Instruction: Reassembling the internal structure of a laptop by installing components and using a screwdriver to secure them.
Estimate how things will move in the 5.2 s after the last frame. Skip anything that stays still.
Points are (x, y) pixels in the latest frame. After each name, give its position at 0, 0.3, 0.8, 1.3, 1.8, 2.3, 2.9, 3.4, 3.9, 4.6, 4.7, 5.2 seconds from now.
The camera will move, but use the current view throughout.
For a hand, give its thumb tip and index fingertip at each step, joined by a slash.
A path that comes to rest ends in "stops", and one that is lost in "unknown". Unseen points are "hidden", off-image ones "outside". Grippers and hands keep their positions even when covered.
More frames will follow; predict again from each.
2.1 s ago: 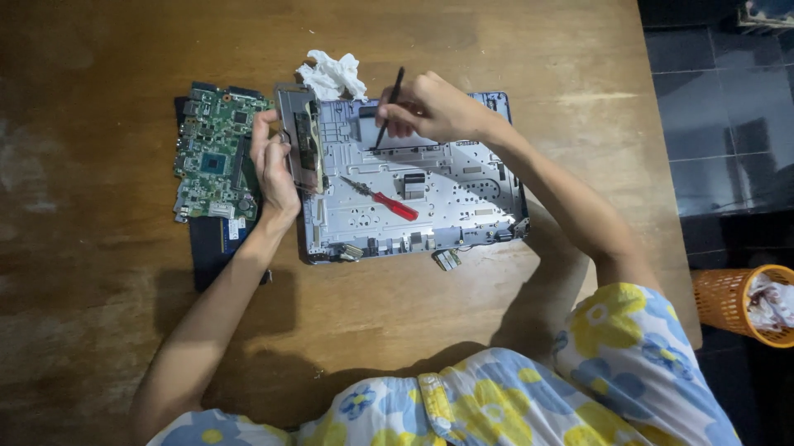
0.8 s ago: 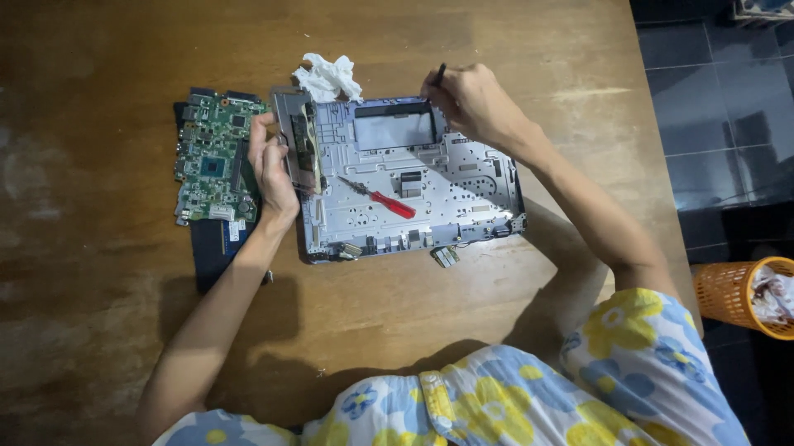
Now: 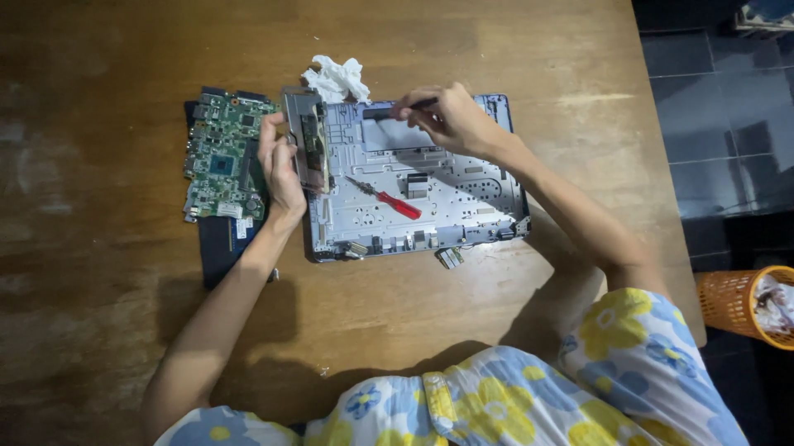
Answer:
thin black brush: (407, 109) (425, 101) (419, 89) (408, 91) (391, 88) (405, 89) (430, 73) (437, 65) (452, 62) (423, 67) (408, 72) (381, 69)
right hand: (405, 114)/(394, 115) (415, 116)/(422, 128) (401, 102)/(401, 114) (401, 89)/(394, 96) (386, 90)/(377, 97) (403, 86)/(398, 93) (426, 78)/(433, 92) (438, 71)/(449, 82) (441, 62)/(448, 78) (415, 73)/(417, 81) (400, 77)/(404, 93) (375, 77)/(390, 91)

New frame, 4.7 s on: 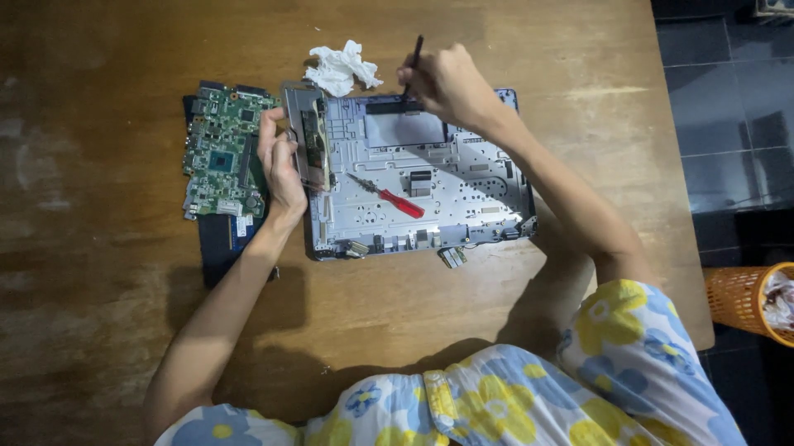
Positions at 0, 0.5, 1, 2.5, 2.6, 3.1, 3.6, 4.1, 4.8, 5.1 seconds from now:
thin black brush: (412, 69) (383, 66) (371, 79) (300, 213) stops
grey touchpad module with green circuit board: (306, 138) (308, 137) (306, 137) (337, 134) (366, 138) (424, 122) (410, 127) (409, 128) (418, 127) (418, 127)
left hand: (289, 144)/(293, 122) (287, 143)/(291, 120) (287, 144)/(292, 126) (312, 117)/(325, 101) (347, 115)/(365, 101) (339, 108)/(355, 91) (362, 134)/(362, 115) (371, 143)/(361, 120) (425, 148)/(410, 100) (418, 148)/(408, 103)
right hand: (404, 73)/(408, 89) (378, 72)/(393, 88) (369, 83)/(368, 93) (403, 61)/(366, 69) (408, 111)/(386, 85) (462, 114)/(462, 93) (439, 116)/(437, 95) (458, 123)/(458, 96) (455, 126)/(444, 97) (455, 126)/(442, 101)

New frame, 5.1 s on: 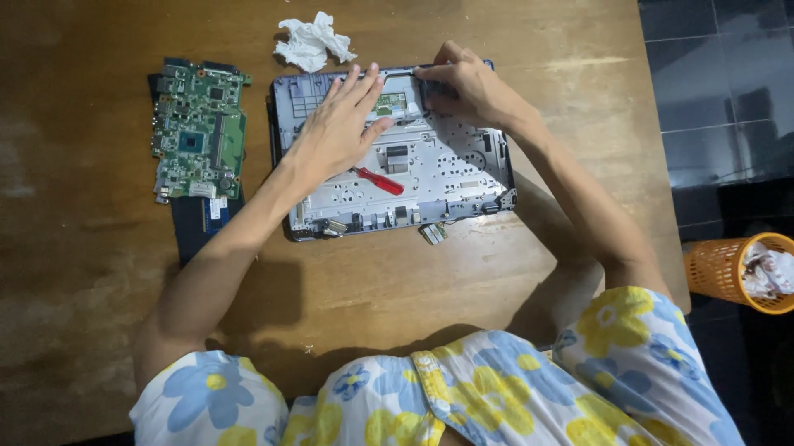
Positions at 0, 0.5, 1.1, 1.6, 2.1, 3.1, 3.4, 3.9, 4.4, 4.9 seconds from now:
red-handled screwdriver: (371, 177) (371, 177) (363, 172) (381, 162) (384, 160) (385, 159) (389, 145) (395, 139) stops
left hand: (393, 121)/(380, 74) (347, 96)/(370, 61) (326, 132)/(339, 118) (339, 151)/(350, 149) (359, 166)/(360, 152) (359, 158)/(364, 153) (330, 145)/(333, 142) (338, 143)/(341, 137) stops
right hand: (431, 98)/(416, 72) (431, 104)/(415, 73) (375, 183)/(375, 166) (390, 160)/(389, 166) (399, 152)/(401, 172) (397, 158)/(399, 167) (401, 141)/(396, 151) (410, 138)/(403, 136) (410, 139)/(402, 134) (416, 141)/(407, 137)

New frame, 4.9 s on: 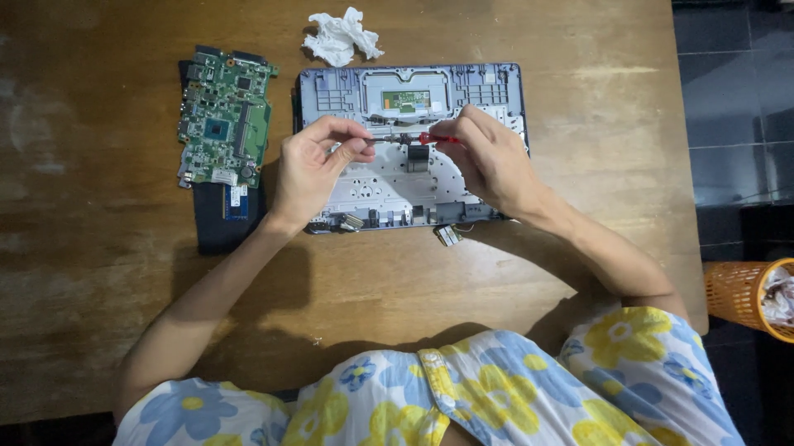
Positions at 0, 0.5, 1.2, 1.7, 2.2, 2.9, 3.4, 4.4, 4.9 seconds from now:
grey touchpad module with green circuit board: (406, 97) (406, 97) (406, 97) (407, 98) (406, 98) (406, 99) (405, 95) (387, 96) (380, 96)
red-handled screwdriver: (421, 139) (421, 139) (455, 96) (458, 80) (439, 89) (444, 82) (425, 111) (393, 103) (391, 102)
left hand: (363, 139)/(368, 134) (365, 139)/(369, 132) (380, 112)/(376, 111) (380, 117)/(377, 114) (379, 117)/(380, 111) (377, 122)/(392, 102) stops
right hand: (440, 139)/(431, 135) (437, 139)/(433, 134) (472, 97)/(472, 101) (438, 107)/(458, 96) (429, 112)/(441, 98) (421, 108)/(448, 96) (430, 110)/(429, 104) (407, 98)/(403, 101) (381, 94)/(431, 99)

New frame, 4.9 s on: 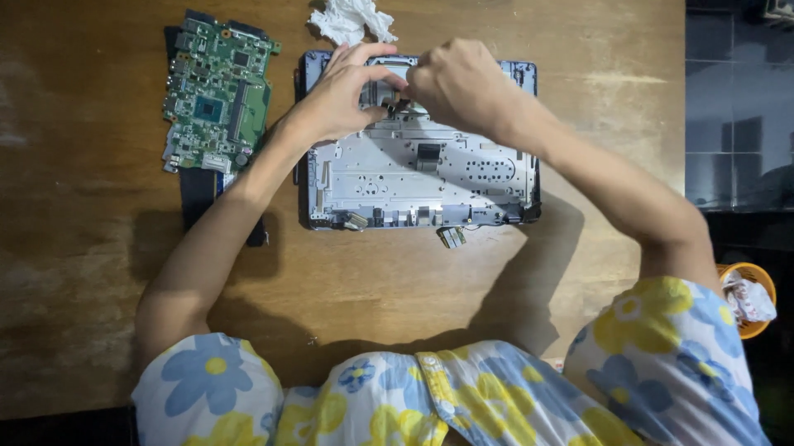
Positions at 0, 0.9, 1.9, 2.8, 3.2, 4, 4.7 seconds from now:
grey touchpad module with green circuit board: (392, 87) hidden hidden hidden hidden hidden (422, 101)
red-handled screwdriver: (404, 94) hidden hidden hidden (398, 101) (420, 75) (443, 46)
left hand: (384, 115)/(405, 93) (388, 115)/(389, 93) (390, 115)/(393, 88) (387, 115)/(391, 82) (387, 118)/(389, 48) (381, 119)/(388, 94) (404, 123)/(401, 97)
right hand: (394, 84)/(446, 95) (398, 81)/(395, 83) (408, 81)/(415, 92) (396, 68)/(390, 69) (401, 80)/(400, 85) (396, 82)/(406, 79) (458, 37)/(463, 44)

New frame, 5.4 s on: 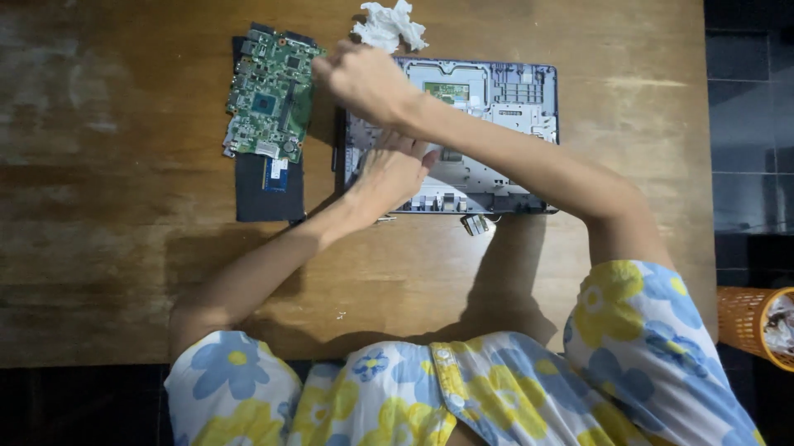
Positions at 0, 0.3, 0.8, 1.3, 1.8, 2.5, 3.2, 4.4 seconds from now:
thin black brush: (335, 146) (335, 146) (335, 146) (360, 60) (372, 93) (373, 111) (382, 132) (374, 143)
red-handled screwdriver: (393, 74) (361, 88) (318, 105) (312, 128) stops
left hand: (434, 153)/(431, 127) (427, 156)/(432, 117) (429, 172)/(427, 163) (430, 154)/(445, 123) (464, 208)/(460, 163) (448, 228)/(482, 222) (449, 230)/(477, 205) (450, 231)/(475, 207)
right hand: (349, 76)/(331, 75) (332, 113)/(319, 126) (332, 146)/(331, 147) (348, 71)/(344, 22) (365, 95)/(362, 105) (375, 112)/(364, 122) (379, 129)/(370, 141) (381, 141)/(368, 155)

